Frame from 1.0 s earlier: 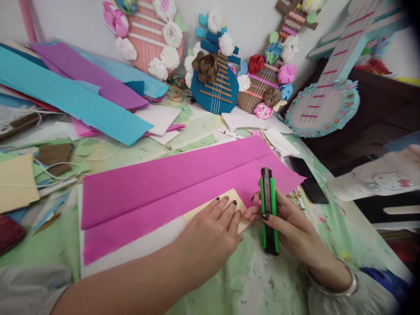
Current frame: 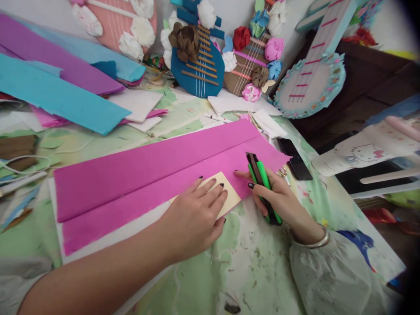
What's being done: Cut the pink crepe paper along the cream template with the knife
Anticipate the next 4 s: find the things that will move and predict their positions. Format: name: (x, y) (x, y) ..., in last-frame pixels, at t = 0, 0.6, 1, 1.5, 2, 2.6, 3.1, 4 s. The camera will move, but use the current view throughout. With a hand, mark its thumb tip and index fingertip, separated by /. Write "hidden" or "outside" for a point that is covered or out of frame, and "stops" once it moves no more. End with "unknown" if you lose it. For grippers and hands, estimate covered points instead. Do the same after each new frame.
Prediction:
green and black utility knife: (264, 188) (262, 189) (261, 191) (261, 193) (244, 149) (215, 145) (218, 145) (254, 164)
left hand: (224, 215)/(229, 193) (224, 214)/(228, 195) (227, 215)/(231, 200) (225, 214)/(230, 198) (225, 216)/(229, 196) (226, 217)/(224, 188) (209, 202)/(222, 190) (210, 202)/(221, 194)
right hand: (249, 183)/(242, 170) (248, 189)/(239, 173) (246, 189)/(238, 175) (245, 190)/(239, 180) (231, 157)/(225, 146) (210, 150)/(203, 146) (209, 149)/(204, 143) (247, 163)/(246, 149)

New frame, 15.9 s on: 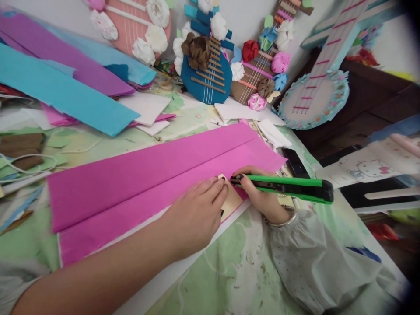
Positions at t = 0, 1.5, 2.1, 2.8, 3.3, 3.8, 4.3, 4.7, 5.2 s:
green and black utility knife: (283, 186) (288, 191) (289, 191) (292, 197) (290, 199) (292, 209) (294, 213) (297, 215) (301, 216)
left hand: (223, 210)/(230, 187) (224, 210)/(230, 188) (222, 211)/(233, 191) (222, 211)/(232, 191) (223, 211)/(232, 191) (223, 211)/(232, 191) (224, 210)/(232, 191) (223, 211)/(233, 191) (221, 212)/(238, 197)
right hand: (240, 175)/(235, 177) (243, 179)/(237, 180) (244, 180)/(237, 181) (244, 183)/(238, 184) (244, 185)/(239, 185) (244, 190)/(241, 188) (245, 191)/(243, 190) (248, 194)/(244, 193) (250, 194)/(246, 194)

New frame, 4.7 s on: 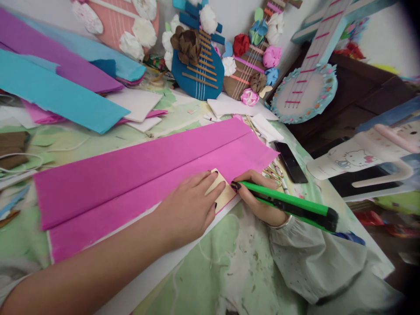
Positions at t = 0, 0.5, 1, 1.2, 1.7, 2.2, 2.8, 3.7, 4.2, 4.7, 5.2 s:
green and black utility knife: (286, 203) (289, 204) (290, 204) (292, 205) (293, 204) (296, 205) (297, 206) (299, 206) (300, 208) (299, 207) (291, 193)
cream paper template: (208, 198) (209, 197) (209, 197) (209, 198) (209, 198) (209, 197) (209, 198) (209, 197) (208, 197) (208, 197) (210, 214)
left hand: (216, 203)/(226, 184) (214, 204)/(231, 189) (215, 205)/(230, 189) (214, 205)/(230, 189) (214, 205)/(229, 189) (214, 205)/(229, 190) (214, 205)/(230, 190) (215, 205)/(229, 189) (215, 204)/(229, 189) (214, 205)/(229, 190) (222, 229)/(233, 204)
right hand: (240, 186)/(236, 185) (242, 186)/(238, 186) (243, 188)/(239, 187) (243, 189)/(239, 188) (245, 189)/(241, 190) (246, 191)/(242, 191) (247, 192)/(243, 192) (247, 192)/(243, 192) (247, 192)/(243, 193) (247, 192)/(243, 193) (249, 173)/(245, 168)

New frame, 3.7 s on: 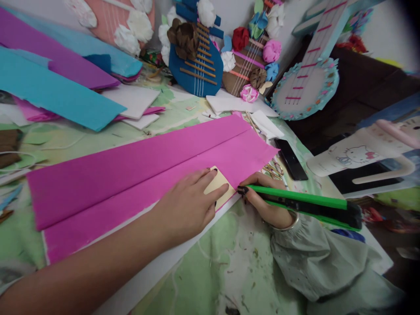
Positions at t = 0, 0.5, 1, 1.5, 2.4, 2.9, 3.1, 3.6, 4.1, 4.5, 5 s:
green and black utility knife: (299, 203) (300, 205) (300, 204) (292, 190) (282, 197) (275, 207) (264, 207) (266, 205) (264, 205) (260, 206) (254, 206)
cream paper template: (208, 195) (207, 195) (207, 195) (209, 212) (216, 247) stops
left hand: (214, 203)/(229, 187) (214, 202)/(229, 187) (214, 202)/(229, 187) (221, 227)/(232, 202) (231, 247)/(230, 195) (230, 240)/(228, 185) (226, 232)/(224, 183) (226, 233)/(223, 185) (225, 236)/(223, 186) (226, 234)/(219, 183) unknown
right hand: (246, 189)/(242, 189) (246, 190)/(243, 190) (246, 190)/(243, 190) (249, 170)/(245, 165) (250, 171)/(246, 161) (242, 178)/(239, 166) (239, 180)/(231, 169) (240, 180)/(231, 169) (242, 181)/(230, 170) (240, 183)/(227, 170) (241, 183)/(227, 173)

